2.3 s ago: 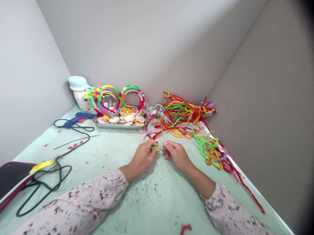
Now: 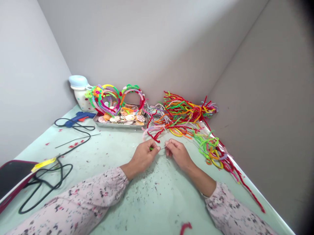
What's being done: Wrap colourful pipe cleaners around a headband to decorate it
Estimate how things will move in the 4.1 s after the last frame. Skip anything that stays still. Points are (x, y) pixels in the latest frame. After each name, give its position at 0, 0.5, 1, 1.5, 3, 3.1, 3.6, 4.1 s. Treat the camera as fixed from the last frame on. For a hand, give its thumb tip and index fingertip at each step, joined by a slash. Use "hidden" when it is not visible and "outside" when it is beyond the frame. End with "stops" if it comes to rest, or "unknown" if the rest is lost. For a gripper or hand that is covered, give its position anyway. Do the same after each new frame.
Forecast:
left hand: (160, 148)/(157, 153) (159, 148)/(159, 147) (159, 148)/(161, 145) (159, 148)/(161, 146) (160, 148)/(162, 148) (159, 148)/(162, 148) (159, 148)/(161, 152) (158, 149)/(161, 152)

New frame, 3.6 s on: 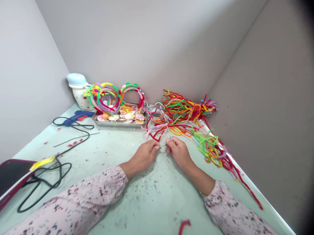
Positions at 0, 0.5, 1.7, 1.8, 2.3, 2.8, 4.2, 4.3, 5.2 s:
left hand: (159, 146)/(161, 151) (158, 147)/(161, 150) (160, 151)/(161, 154) (159, 151)/(161, 155) (160, 156)/(159, 155) (159, 151)/(160, 147) (161, 152)/(160, 152) (161, 152)/(160, 151) (157, 148)/(158, 149)

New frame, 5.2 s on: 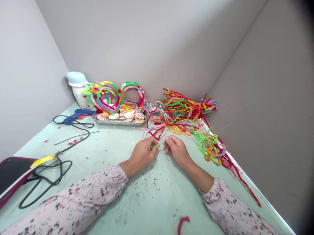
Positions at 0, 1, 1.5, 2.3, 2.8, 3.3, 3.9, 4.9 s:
headband wrapped in pale pink and green: (156, 136) (156, 133) (161, 128) stops
left hand: (157, 146)/(158, 147) (158, 145)/(158, 147) (150, 134)/(146, 127) (147, 131)/(148, 136) (148, 132)/(148, 137) (147, 131)/(147, 134) (151, 133)/(151, 138) (149, 134)/(151, 137)
right hand: (167, 137)/(166, 145) (166, 138)/(166, 146) (172, 135)/(170, 139) (164, 139)/(163, 145) (163, 140)/(163, 145) (163, 141)/(163, 144) (165, 139)/(164, 142) (170, 135)/(167, 139)

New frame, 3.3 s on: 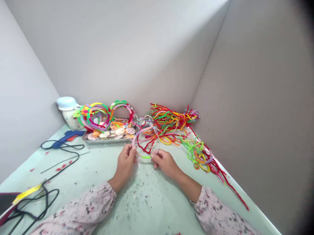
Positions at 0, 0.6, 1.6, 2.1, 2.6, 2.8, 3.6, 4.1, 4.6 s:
headband wrapped in pale pink and green: (146, 143) (147, 142) (148, 143) (146, 146) (147, 148) (146, 149) (149, 151) stops
lime green pipe cleaner: hidden hidden hidden hidden hidden (186, 145) (188, 135) (189, 129) (184, 134)
left hand: (136, 147)/(137, 150) (140, 149)/(141, 153) stops
right hand: (152, 155)/(153, 158) (153, 153)/(154, 156) (159, 148)/(156, 153) (160, 148)/(159, 146) (188, 138)/(185, 139) (186, 141)/(184, 140) (194, 127)/(193, 130) (201, 124)/(202, 124) (195, 126)/(194, 125)

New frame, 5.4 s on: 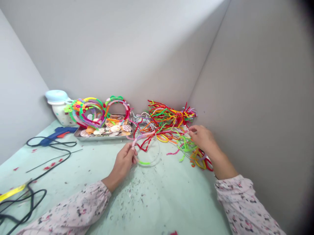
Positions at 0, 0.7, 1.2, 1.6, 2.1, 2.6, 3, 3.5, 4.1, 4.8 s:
bright pink pipe cleaner: (177, 151) (173, 155) (190, 129) (197, 126) (167, 141) (126, 191) (125, 189) (125, 180) (126, 178) (121, 193)
lime green pipe cleaner: (184, 142) (184, 142) (191, 141) (192, 138) (161, 161) (156, 162) (156, 162) (156, 162) (169, 145) (168, 146)
left hand: (135, 147)/(138, 148) (135, 147)/(138, 149) (137, 147)/(138, 149) (137, 148)/(139, 149) (137, 148)/(138, 144) (148, 160)/(150, 154) (146, 158)/(150, 155) (140, 150)/(143, 149) (140, 150)/(142, 149) (149, 161)/(151, 162)
right hand: (189, 132)/(188, 130) (173, 153)/(174, 156) (196, 120)/(194, 119) (209, 114)/(206, 112) (202, 115)/(199, 115) (162, 138)/(160, 138) (159, 142)/(157, 143) (159, 143)/(156, 148) (181, 135)/(179, 141) (161, 143)/(157, 145)

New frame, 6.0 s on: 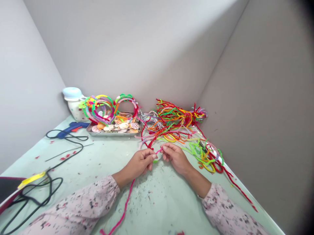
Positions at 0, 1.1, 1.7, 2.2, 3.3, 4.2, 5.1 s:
bright pink pipe cleaner: (131, 189) (131, 190) (127, 195) (124, 195) (124, 199) stops
right hand: (164, 147)/(161, 148) (163, 149)/(160, 146) (159, 153)/(158, 153) (159, 153)/(159, 152) (157, 153)/(161, 161) (160, 151)/(159, 158) (159, 151)/(160, 154)

